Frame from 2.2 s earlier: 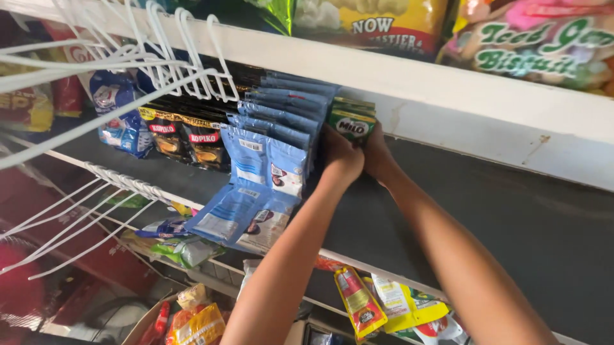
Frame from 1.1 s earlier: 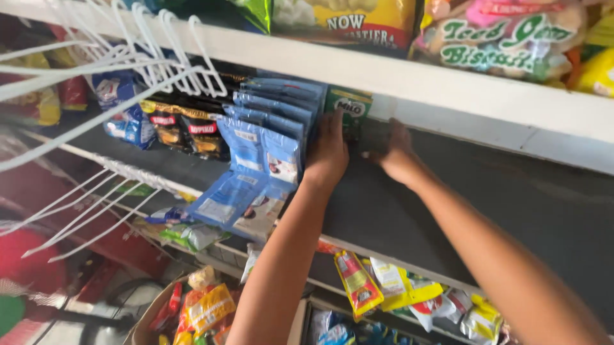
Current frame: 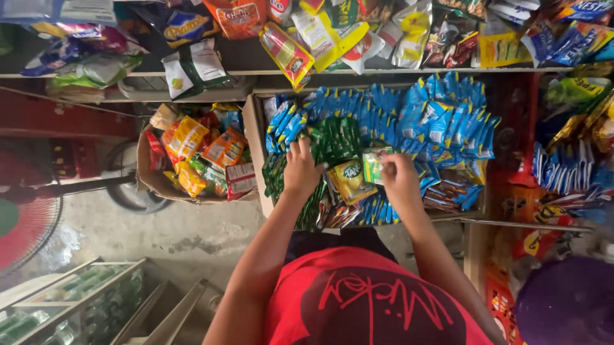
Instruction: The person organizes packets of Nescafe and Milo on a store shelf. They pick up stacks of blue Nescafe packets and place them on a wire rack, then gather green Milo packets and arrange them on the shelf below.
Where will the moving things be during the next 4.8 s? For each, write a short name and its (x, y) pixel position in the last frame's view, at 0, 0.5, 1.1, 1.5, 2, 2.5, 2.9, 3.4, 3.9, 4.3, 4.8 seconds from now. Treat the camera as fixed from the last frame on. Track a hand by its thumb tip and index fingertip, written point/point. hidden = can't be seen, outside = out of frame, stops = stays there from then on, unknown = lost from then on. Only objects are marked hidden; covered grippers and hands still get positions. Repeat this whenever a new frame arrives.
thick folded bundle of green Milo sachets: (333, 140) (331, 154) (424, 193) (514, 192) (510, 134) (356, 136) (372, 113) (374, 162) (377, 187) (356, 171) (423, 221)
left hand: (323, 166)/(305, 140) (322, 155)/(311, 151) (359, 224)/(387, 172) (357, 213)/(381, 176) (351, 198)/(350, 185) (337, 159)/(327, 173) (334, 135)/(359, 118) (321, 127)/(361, 116) (373, 238)/(393, 207) (329, 134)/(332, 109) (388, 285)/(376, 230)
right hand: (386, 167)/(387, 161) (338, 194)/(340, 154) (479, 239)/(431, 176) outside (611, 147)/outside (372, 167)/(363, 156) (347, 217)/(344, 181) (432, 239)/(422, 221) (424, 143)/(380, 139) (385, 236)/(375, 201) (442, 245)/(481, 190)

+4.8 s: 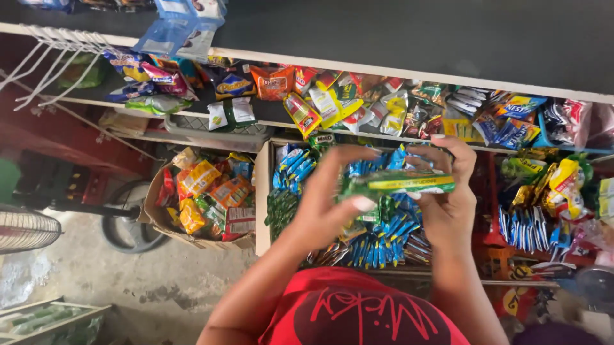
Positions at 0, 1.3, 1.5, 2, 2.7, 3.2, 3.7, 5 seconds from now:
thick folded bundle of green Milo sachets: (398, 186) (455, 182) (447, 185) (406, 175) (391, 185) (385, 188) (416, 174) (421, 179)
left hand: (374, 194)/(368, 155) (362, 202)/(371, 168) (354, 155)/(361, 147) (373, 148)/(396, 146) (384, 159)/(382, 151) (382, 161)/(388, 155) (400, 203)/(378, 145) (363, 155)/(371, 146)
right hand: (408, 187)/(428, 152) (474, 186)/(465, 165) (491, 196)/(474, 174) (418, 179)/(423, 154) (398, 198)/(396, 179) (380, 198)/(383, 185) (430, 180)/(442, 158) (446, 199)/(445, 163)

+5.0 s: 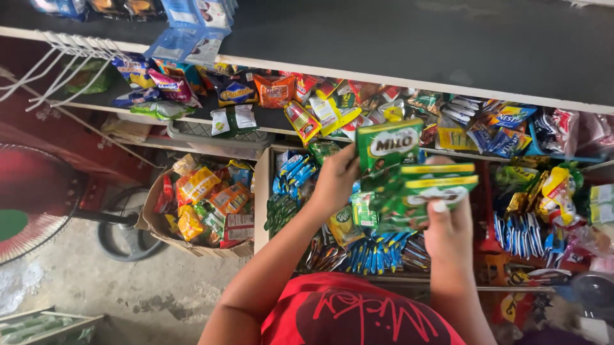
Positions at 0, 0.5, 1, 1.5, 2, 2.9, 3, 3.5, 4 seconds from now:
thick folded bundle of green Milo sachets: (417, 182) (405, 192) (394, 198) (422, 179) (411, 173) (415, 200) (418, 196) (404, 200) (374, 204)
left hand: (362, 159)/(369, 150) (357, 161)/(378, 131) (391, 168)/(405, 156) (397, 245)/(374, 136) (378, 185)/(368, 147) (362, 144)/(375, 140) (368, 153)/(383, 146) (368, 169)/(393, 156) (376, 150)/(382, 148)
right hand: (442, 200)/(440, 166) (410, 210)/(427, 166) (390, 213)/(416, 162) (433, 195)/(447, 163) (405, 194)/(412, 162) (416, 241)/(428, 172) (405, 237)/(428, 166) (393, 234)/(425, 174) (368, 234)/(397, 185)

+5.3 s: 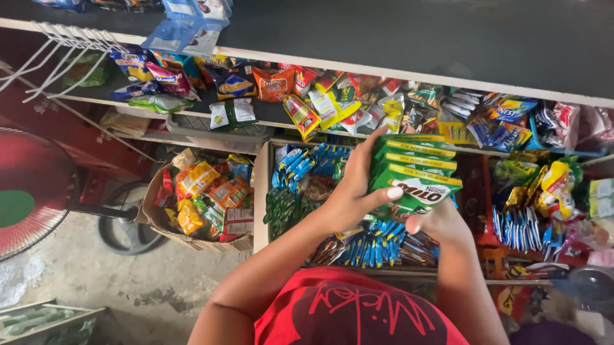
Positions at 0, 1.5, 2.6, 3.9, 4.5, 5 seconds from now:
thick folded bundle of green Milo sachets: (413, 175) (412, 196) (414, 194) (484, 157) (442, 189) (428, 186)
left hand: (402, 194)/(380, 127) (375, 147)/(414, 133) (394, 146)/(400, 139) (344, 184)/(328, 135) (335, 119)/(335, 107) (362, 134)/(384, 123)
right hand: (418, 222)/(401, 185) (412, 252)/(425, 173) (407, 231)/(410, 172) (517, 195)/(507, 159) (475, 189)/(463, 147) (441, 197)/(430, 150)

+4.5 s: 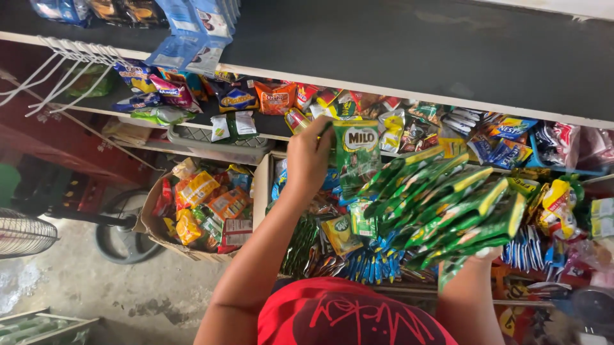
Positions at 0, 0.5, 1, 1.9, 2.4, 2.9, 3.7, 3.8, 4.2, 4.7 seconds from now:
thick folded bundle of green Milo sachets: (436, 201) (422, 198) (377, 193) (273, 28) (261, 0) outside (259, 12) (260, 16) (260, 17) (251, 9)
left hand: (332, 132)/(333, 120) (358, 147)/(379, 137) (341, 176)/(332, 148) (278, 54)/outside (263, 40)/outside (264, 50)/(256, 8) (273, 53)/(267, 6) (274, 57)/(269, 11) (276, 58)/(266, 10) (271, 59)/(259, 35)
right hand: (468, 201)/(456, 161) (435, 209)/(425, 163) (396, 219)/(386, 171) (279, 65)/outside (266, 43)/outside (296, 14)/outside outside outside outside (300, 27)/(307, 5)

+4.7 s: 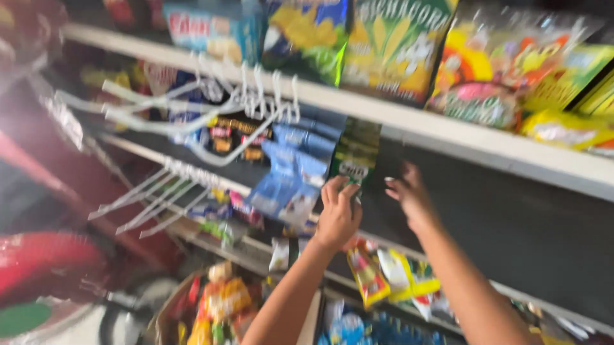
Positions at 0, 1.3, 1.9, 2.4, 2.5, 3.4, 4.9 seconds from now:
left hand: (358, 208)/(354, 187) outside (398, 331)/outside outside/(472, 290) outside/(450, 284) outside outside
right hand: (391, 181)/(402, 162) outside outside outside outside outside outside

